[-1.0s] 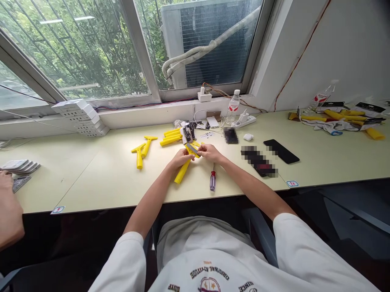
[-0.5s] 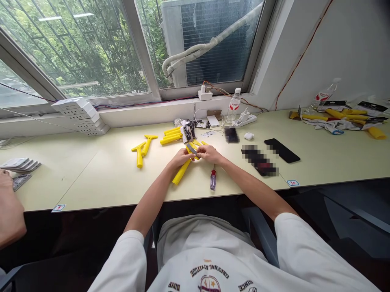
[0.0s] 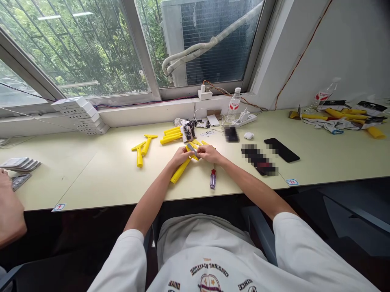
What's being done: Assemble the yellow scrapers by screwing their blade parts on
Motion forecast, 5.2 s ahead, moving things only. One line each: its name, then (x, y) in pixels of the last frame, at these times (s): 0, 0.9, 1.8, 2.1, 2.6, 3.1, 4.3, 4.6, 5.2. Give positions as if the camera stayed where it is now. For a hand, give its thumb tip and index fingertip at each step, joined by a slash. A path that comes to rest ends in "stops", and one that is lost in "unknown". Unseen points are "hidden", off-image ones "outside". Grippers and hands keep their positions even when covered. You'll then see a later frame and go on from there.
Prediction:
yellow blade clamp plate: hidden hidden (206, 145) (208, 139) (209, 140) (200, 153) (198, 155) stops
left hand: (195, 153)/(195, 153) (195, 152)/(194, 152) (191, 146)/(188, 148) (190, 146)/(188, 148) (193, 157)/(195, 153) (197, 159)/(198, 156) (199, 154)/(196, 155) stops
right hand: (197, 155)/(198, 156) (197, 154)/(197, 156) (208, 146)/(209, 149) (214, 138)/(212, 140) (209, 136)/(210, 137) (196, 148)/(202, 145) (196, 153)/(198, 153) stops

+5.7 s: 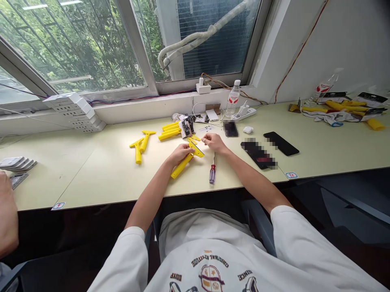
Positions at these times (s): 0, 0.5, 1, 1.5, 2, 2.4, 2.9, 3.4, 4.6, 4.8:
yellow scraper handle: (182, 165) (183, 165) (183, 165) (184, 167) (183, 167) (184, 167) (184, 166) (183, 166) (188, 154) (188, 153)
right hand: (203, 141)/(203, 142) (211, 133)/(210, 129) (213, 134)/(213, 135) (194, 146)/(194, 147) (194, 148)/(194, 149) (194, 148)/(195, 144) (194, 149)/(195, 145) (193, 149)/(193, 146) (195, 142)/(198, 144) (195, 141)/(198, 143)

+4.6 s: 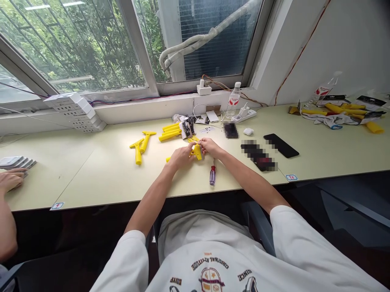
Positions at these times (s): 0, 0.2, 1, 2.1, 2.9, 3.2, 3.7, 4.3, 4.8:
yellow scraper handle: (188, 155) (188, 154) (182, 160) (184, 161) (183, 161) stops
yellow blade clamp plate: (198, 152) (198, 153) (187, 139) (188, 142) (189, 143) stops
left hand: (194, 158)/(196, 146) (193, 157)/(196, 148) (189, 146)/(186, 144) (190, 148)/(187, 146) (191, 149)/(187, 146) (191, 150)/(188, 146) (192, 150)/(189, 146) (192, 151)/(191, 147) (193, 151)/(192, 148)
right hand: (195, 143)/(199, 144) (196, 142)/(199, 144) (210, 136)/(207, 133) (211, 139)/(212, 139) (208, 137)/(208, 137) (210, 137)/(208, 137) (200, 139)/(202, 139) (195, 144)/(194, 147) (196, 145)/(197, 146)

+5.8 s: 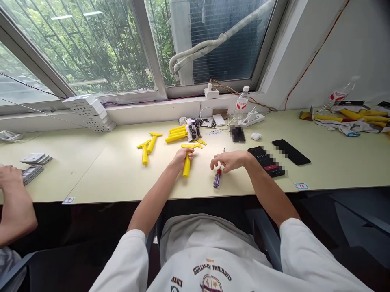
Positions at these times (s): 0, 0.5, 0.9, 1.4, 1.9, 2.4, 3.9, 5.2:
screwdriver with red and purple handle: (219, 172) (214, 148) (223, 125) (225, 130) (224, 131) (225, 131) (215, 134) (215, 136)
right hand: (226, 173)/(213, 171) (207, 154)/(206, 152) (237, 112)/(235, 119) (235, 120)/(235, 121) (233, 121)/(233, 121) (234, 119)/(234, 120) (221, 133)/(225, 120) (221, 135)/(228, 122)

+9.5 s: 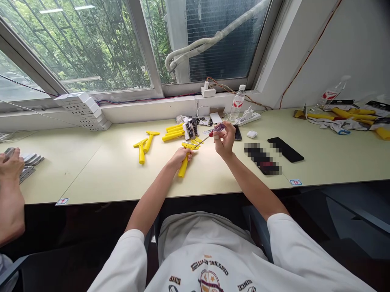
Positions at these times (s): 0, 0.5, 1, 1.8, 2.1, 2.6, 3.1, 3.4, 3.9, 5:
screwdriver with red and purple handle: (211, 135) (211, 134) (212, 134) (212, 134) (212, 133) (212, 133) (213, 134) (213, 134) (212, 132) (209, 151)
right hand: (215, 135)/(221, 122) (215, 137)/(221, 119) (217, 136)/(221, 119) (212, 134)/(220, 118) (216, 134)/(221, 116) (218, 133)/(222, 116) (213, 133)/(220, 118) (211, 133)/(219, 118) (207, 132)/(209, 125) (227, 144)/(227, 142)

